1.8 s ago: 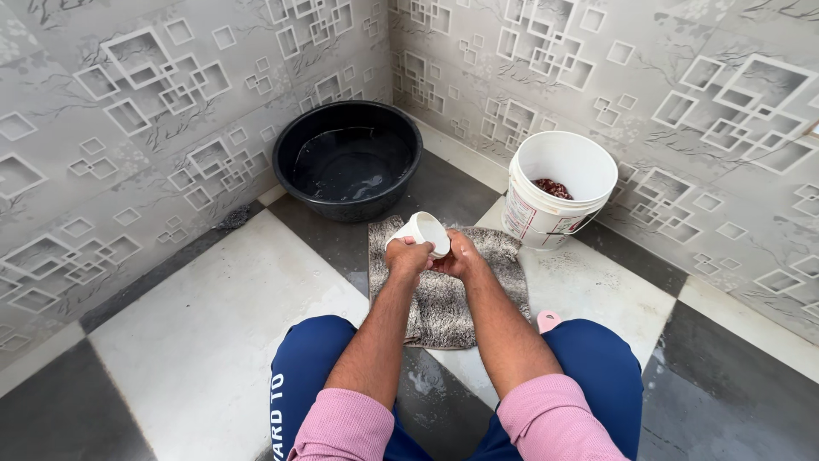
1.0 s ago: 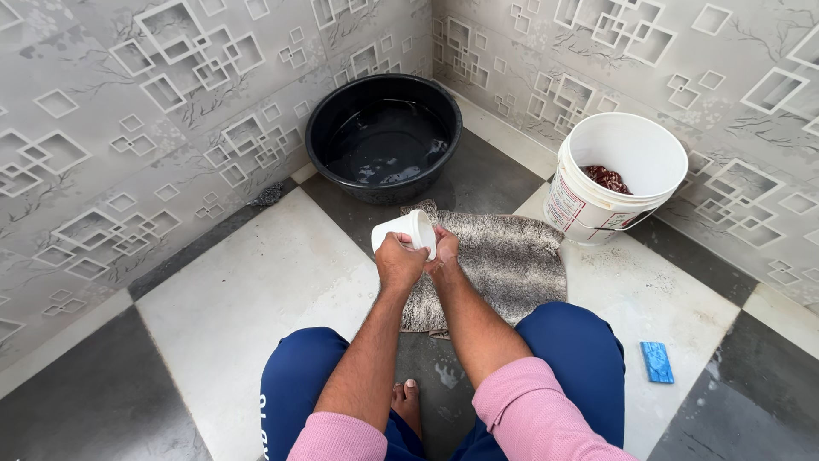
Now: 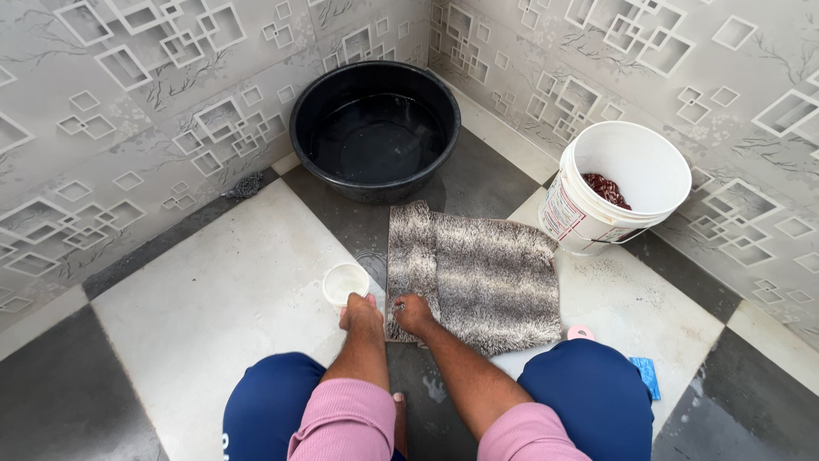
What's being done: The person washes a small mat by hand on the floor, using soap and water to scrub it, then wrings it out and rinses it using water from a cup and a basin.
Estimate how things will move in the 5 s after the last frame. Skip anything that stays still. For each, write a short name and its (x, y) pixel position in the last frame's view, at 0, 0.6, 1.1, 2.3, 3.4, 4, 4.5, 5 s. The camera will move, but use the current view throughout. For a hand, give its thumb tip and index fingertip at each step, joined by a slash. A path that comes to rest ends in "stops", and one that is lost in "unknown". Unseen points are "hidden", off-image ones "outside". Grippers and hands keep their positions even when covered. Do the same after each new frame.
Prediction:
gray striped shaggy mat: (472, 279) (473, 275) (477, 280) (475, 277) (504, 285) (506, 288) (468, 287) (458, 294)
left hand: (354, 292)/(353, 300) (365, 308)/(365, 315) (388, 311)/(388, 321) (375, 312)/(378, 322) (486, 297)/(486, 295) (470, 315)/(460, 320) (430, 311)/(423, 321) (474, 322)/(465, 310)
right hand: (395, 314)/(393, 303) (387, 312)/(402, 286) (392, 315)/(403, 294) (384, 326)/(395, 283) (548, 320)/(549, 319) (544, 331)/(566, 325) (477, 311)/(482, 311) (475, 328)/(481, 331)

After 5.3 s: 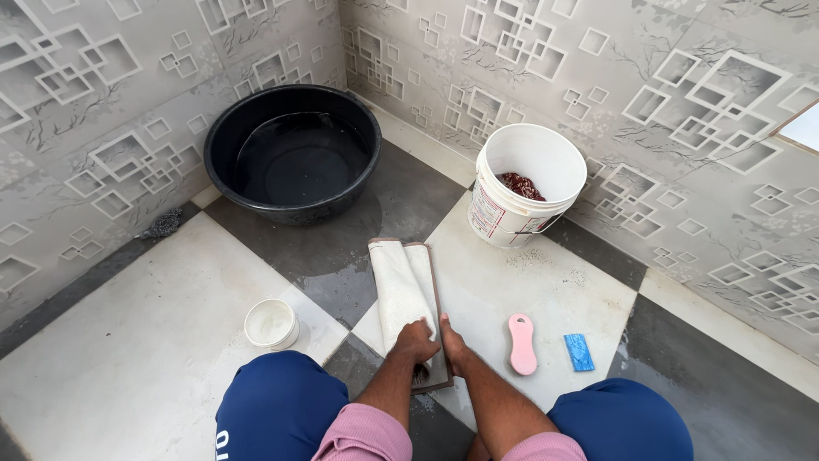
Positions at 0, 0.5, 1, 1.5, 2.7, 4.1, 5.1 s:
gray striped shaggy mat: (409, 307) (410, 309) (413, 311) (410, 314) (397, 314) (451, 303) (418, 312)
left hand: (435, 346)/(427, 335) (407, 334)/(389, 322) (408, 338)/(395, 323) (390, 307)/(376, 312) (362, 312)/(362, 328) (398, 319)/(390, 326) (409, 358)/(407, 369)
right hand: (444, 313)/(438, 335) (417, 306)/(437, 297) (430, 315)/(440, 308) (407, 309)/(400, 303) (374, 312)/(364, 300) (469, 322)/(488, 305) (410, 282)/(407, 281)

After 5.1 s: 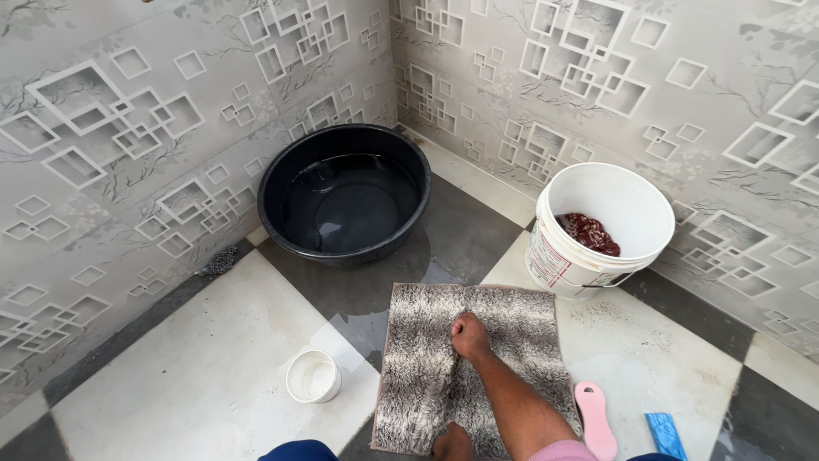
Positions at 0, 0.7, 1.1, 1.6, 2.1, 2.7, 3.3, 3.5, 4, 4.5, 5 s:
gray striped shaggy mat: (467, 369) (467, 363) (468, 357) (491, 327) (498, 334) (481, 348) (498, 344) (488, 356) (491, 343) (500, 348) (485, 376)
left hand: (456, 421)/(453, 432) (439, 415)/(437, 403) (444, 368)/(441, 351) (408, 294)/(410, 270) (397, 282)/(402, 266) (399, 301)/(397, 291) (414, 317)/(411, 286) (411, 313)/(403, 297) (413, 323)/(415, 291) (411, 320)/(413, 301) (413, 337)/(400, 319)
right hand: (459, 333)/(456, 333) (470, 311)/(471, 306) (503, 290)/(509, 289) (578, 277)/(581, 271) (579, 297)/(581, 306) (583, 307)/(584, 326) (579, 312)/(588, 315) (584, 322)/(587, 322) (584, 324)/(593, 319) (589, 350)/(598, 340) (570, 352)/(580, 353)

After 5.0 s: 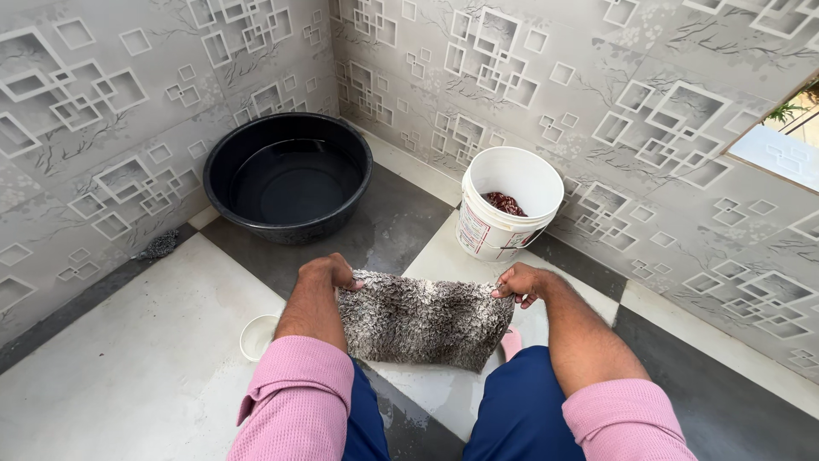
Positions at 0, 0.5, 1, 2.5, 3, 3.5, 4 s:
gray striped shaggy mat: (424, 319) (414, 272) (412, 271) (409, 276) (407, 301) (406, 321) (408, 321)
left hand: (361, 287)/(349, 276) (361, 268)/(361, 253) (372, 282)/(365, 267) (382, 291)/(378, 245) (390, 326)/(374, 276) (365, 362)/(365, 294) (369, 350)/(367, 300)
right hand: (492, 295)/(500, 296) (478, 271)/(479, 264) (468, 290)/(467, 272) (441, 293)/(440, 253) (442, 318)/(429, 262) (452, 358)/(449, 293) (446, 344)/(446, 295)

